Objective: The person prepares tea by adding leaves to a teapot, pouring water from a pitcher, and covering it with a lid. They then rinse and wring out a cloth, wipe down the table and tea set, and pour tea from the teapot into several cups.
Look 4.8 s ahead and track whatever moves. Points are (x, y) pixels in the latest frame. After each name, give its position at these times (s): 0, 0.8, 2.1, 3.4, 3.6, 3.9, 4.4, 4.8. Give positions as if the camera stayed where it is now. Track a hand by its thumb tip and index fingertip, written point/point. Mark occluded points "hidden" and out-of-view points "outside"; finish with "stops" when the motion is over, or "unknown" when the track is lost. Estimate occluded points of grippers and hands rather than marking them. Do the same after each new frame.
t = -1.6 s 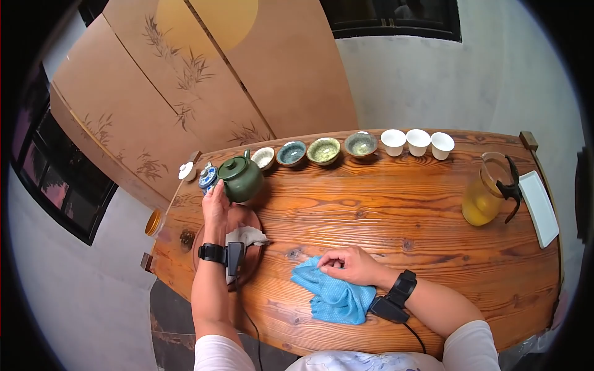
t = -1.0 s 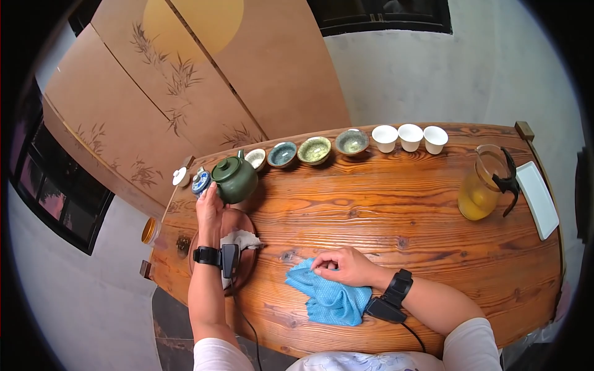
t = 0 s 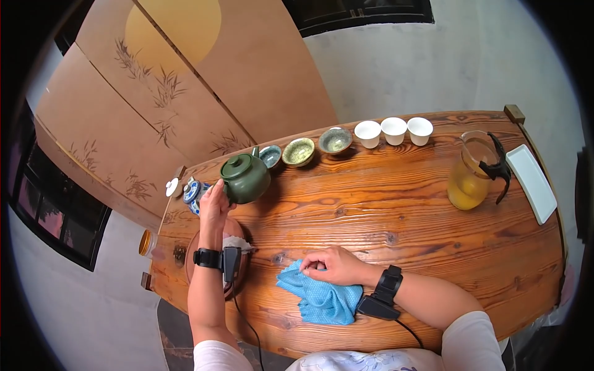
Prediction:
green teapot: (246, 179) (266, 169) (308, 151) (345, 148) (346, 149) (346, 150) (371, 142) (376, 140)
left hand: (219, 179)/(222, 190) (238, 168)/(238, 181) (279, 152)/(276, 171) (338, 149)/(341, 124) (339, 148)/(344, 124) (336, 148)/(340, 124) (365, 139)/(368, 114) (373, 137)/(375, 113)
right hand: (307, 274)/(304, 269) (307, 274)/(304, 269) (339, 172)/(328, 174) (365, 148)/(355, 143) (366, 148)/(355, 144) (366, 148)/(356, 143) (393, 141)/(382, 135) (397, 138)/(386, 133)

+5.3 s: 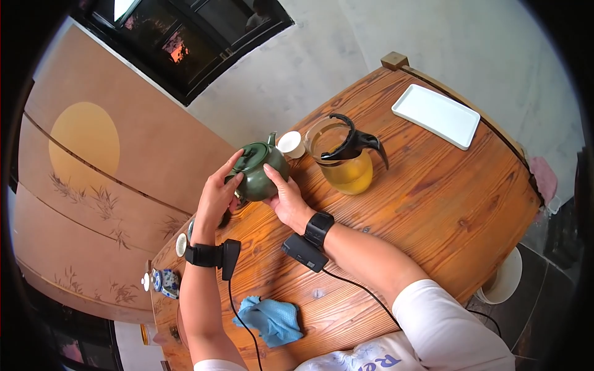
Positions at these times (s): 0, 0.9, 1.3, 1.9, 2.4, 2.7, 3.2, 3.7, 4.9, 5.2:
green teapot: (261, 171) (221, 251) (189, 326) (191, 335) stops
blue cloth: (271, 320) (271, 320) (271, 320) (263, 316) (227, 242) (210, 255) (256, 259) (284, 240) (281, 241) (268, 239)
left hand: (241, 176)/(242, 152) (199, 278)/(196, 275) (179, 345)/(177, 344) (183, 351)/(183, 350) (187, 354)/(182, 352) (196, 368)/(182, 369) (201, 357)/(196, 353) (269, 244)/(261, 226) (270, 227)/(278, 221) (251, 227)/(259, 221)
right hand: (266, 167)/(266, 162) (218, 261)/(219, 245) (186, 334)/(192, 325) (267, 331)/(250, 325) (224, 255)/(214, 248) (210, 271)/(202, 267) (253, 258)/(239, 262) (276, 221)/(263, 214) (278, 216)/(272, 220) (272, 227)/(268, 227)

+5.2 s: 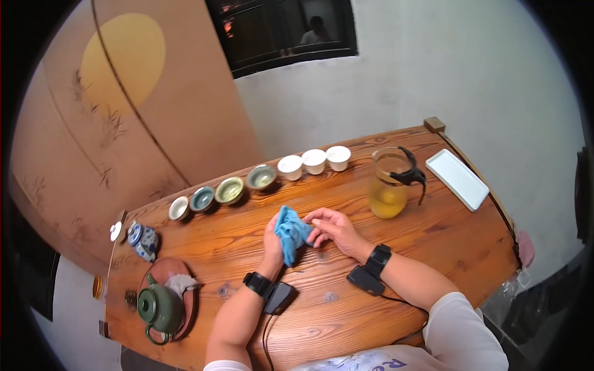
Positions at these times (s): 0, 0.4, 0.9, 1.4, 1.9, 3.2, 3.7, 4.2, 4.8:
left hand: (281, 215)/(291, 211) (291, 215)/(299, 216) (295, 214)/(304, 221) stops
right hand: (315, 220)/(306, 219) (302, 241)/(304, 224) stops

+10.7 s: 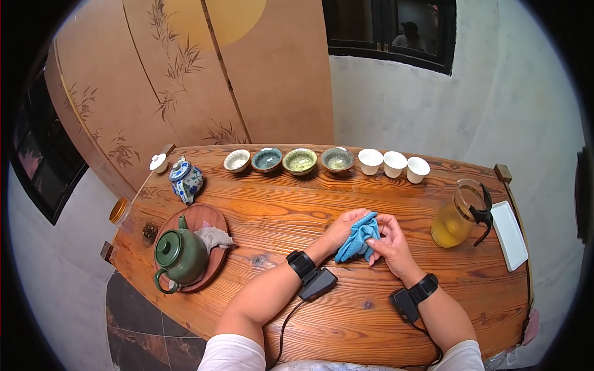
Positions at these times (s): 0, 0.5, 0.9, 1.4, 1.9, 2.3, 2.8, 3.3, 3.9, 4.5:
blue cloth: (357, 237) (357, 238) (358, 237) (358, 236) (369, 232) (370, 238) (367, 239) (364, 239) (368, 234) (357, 268)
left hand: (368, 210)/(371, 222) (367, 210)/(372, 222) (367, 211)/(373, 222) (368, 212)/(372, 221) (364, 202)/(372, 205) (377, 225)/(384, 214) (370, 215)/(379, 216) (370, 215)/(379, 216) (369, 211)/(368, 216) (376, 221)/(371, 219)

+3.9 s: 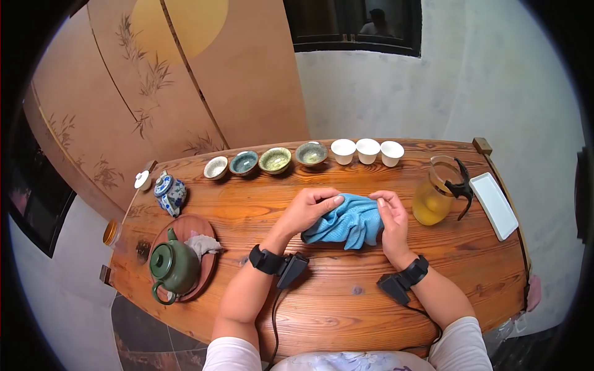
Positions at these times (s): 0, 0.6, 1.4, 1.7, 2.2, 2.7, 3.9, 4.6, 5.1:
blue cloth: (346, 222) (334, 254) (353, 260) (363, 256) (355, 264) (339, 263) (334, 267) (344, 271) (344, 272)
cream ceramic tea bowl: (216, 168) (216, 168) (216, 168) (216, 168) (216, 168) (216, 168) (291, 134) (456, 142) (476, 155)
left hand: (343, 200)/(343, 205) (343, 207)/(339, 207) (331, 239)/(338, 224) (347, 248)/(351, 236) (354, 235)/(355, 233) (248, 160)/(250, 164) (272, 139)/(274, 141) (435, 129)/(432, 121) (447, 139)/(463, 129)
right hand: (381, 199)/(373, 196) (360, 242)/(342, 213) (378, 238)/(380, 230) (383, 215)/(379, 218) (354, 228)/(345, 230) (354, 228)/(345, 230) (343, 248)/(331, 246) (343, 248)/(332, 247) (345, 248)/(337, 249)

